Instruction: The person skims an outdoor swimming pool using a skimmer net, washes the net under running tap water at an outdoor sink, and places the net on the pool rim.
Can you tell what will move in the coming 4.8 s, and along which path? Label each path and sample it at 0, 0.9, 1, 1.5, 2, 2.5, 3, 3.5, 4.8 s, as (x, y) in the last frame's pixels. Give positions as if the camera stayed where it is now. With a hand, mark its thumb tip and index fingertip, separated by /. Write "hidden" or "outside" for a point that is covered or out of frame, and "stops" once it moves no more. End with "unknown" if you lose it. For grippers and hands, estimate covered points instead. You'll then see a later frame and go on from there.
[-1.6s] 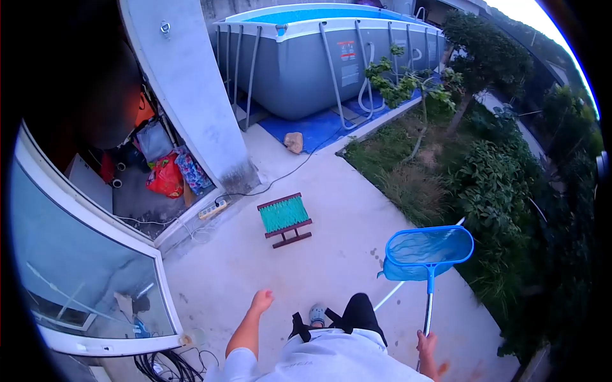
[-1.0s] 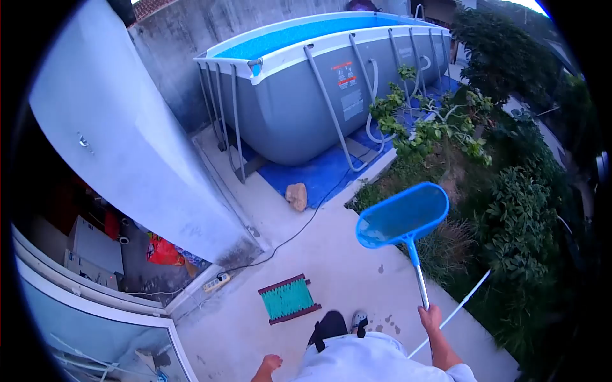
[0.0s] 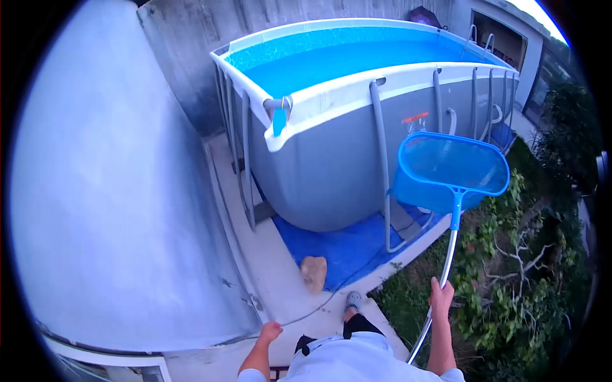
blue pool skimmer net with metal pole: (452, 174) (444, 124) (441, 121) (433, 77) (438, 73) (438, 78) (432, 76) (437, 79) (444, 72)
left hand: (282, 330)/(279, 326) (238, 108)/(239, 108) (240, 93)/(241, 93) (264, 68)/(261, 76) (266, 68)/(259, 76) (265, 62)/(260, 68) (265, 66)/(261, 72) (264, 70)/(259, 75) (265, 70)/(258, 76)
right hand: (435, 278)/(437, 288) (419, 210)/(419, 220) (415, 204)/(415, 215) (431, 139)/(432, 147) (436, 128)/(437, 136) (429, 133)/(429, 139) (426, 132)/(424, 136) (430, 137)/(431, 143) (435, 135)/(436, 144)

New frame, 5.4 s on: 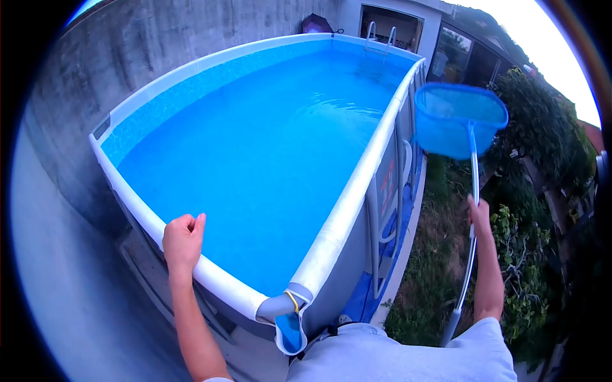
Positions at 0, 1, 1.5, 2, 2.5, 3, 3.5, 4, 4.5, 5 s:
blue pool skimmer net with metal pole: (459, 117) (489, 36) (411, 99) (414, 68) (425, 39) (389, 79) (324, 193) (273, 236) (118, 177) (314, 171)
left hand: (202, 216)/(193, 234) (203, 282)/(198, 277) outside outside outside outside outside outside outside outside
right hand: (469, 196)/(472, 208) (497, 30)/(498, 43) (514, 19)/(510, 35) unknown

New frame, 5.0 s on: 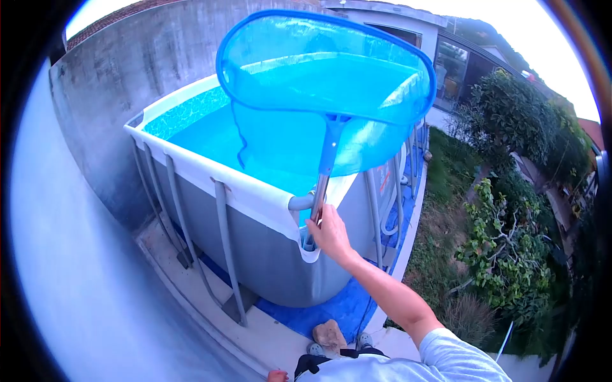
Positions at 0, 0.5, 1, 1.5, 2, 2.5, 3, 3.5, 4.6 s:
blue pool skimmer net with metal pole: (327, 86) (363, 132) (393, 192) (393, 192) (393, 192) (393, 192) (393, 192) (393, 192) (328, 264)
left hand: (283, 371)/(286, 372) (291, 372)/(292, 373) outside outside (327, 354)/(326, 355) (299, 370)/(298, 373) (321, 340)/(325, 344) (382, 332)/(352, 308) (252, 270)/(250, 264)
right hand: (310, 222)/(319, 212) (313, 233)/(318, 226) (363, 307)/(361, 301) (439, 363)/(439, 364) (424, 379)/(423, 380) outside (422, 368)/(420, 369) (422, 370)/(420, 371) (417, 373)/(416, 374)

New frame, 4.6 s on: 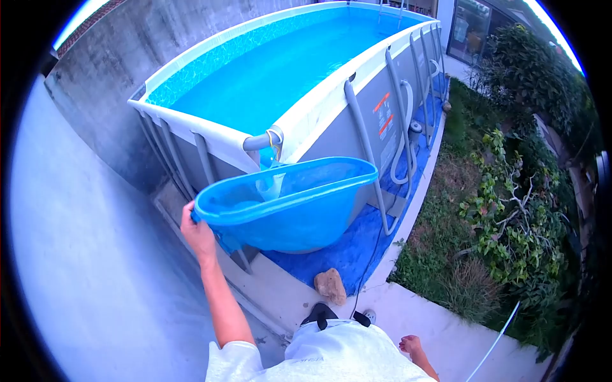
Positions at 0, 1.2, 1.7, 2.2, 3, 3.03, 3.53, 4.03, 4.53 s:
left hand: (201, 207)/(200, 202) (278, 338)/(278, 340) (279, 305)/(280, 302) (311, 296)/(311, 293) (439, 304)/(437, 300) (443, 304)/(441, 301) (507, 337)/(506, 336) (506, 347)/(507, 345) outside
right hand: (402, 340)/(401, 340) (403, 341)/(401, 342) (405, 355)/(408, 356) outside outside outside unknown

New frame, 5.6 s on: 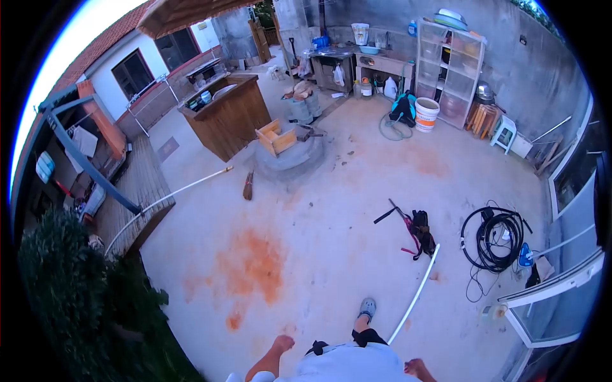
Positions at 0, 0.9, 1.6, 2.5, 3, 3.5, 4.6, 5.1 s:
left hand: (293, 345)/(291, 344) (311, 222)/(310, 223) (331, 156)/(330, 159) (331, 107)/(330, 108) (339, 100)/(337, 102) (325, 94)/(325, 96) (286, 80)/(286, 81) (264, 68)/(264, 69)
right hand: (404, 363)/(405, 367) (412, 226)/(414, 228) (409, 131)/(410, 132) (390, 103)/(391, 105) (379, 83)/(380, 85) (368, 76)/(369, 77) (322, 64)/(323, 64) (299, 62)/(299, 63)

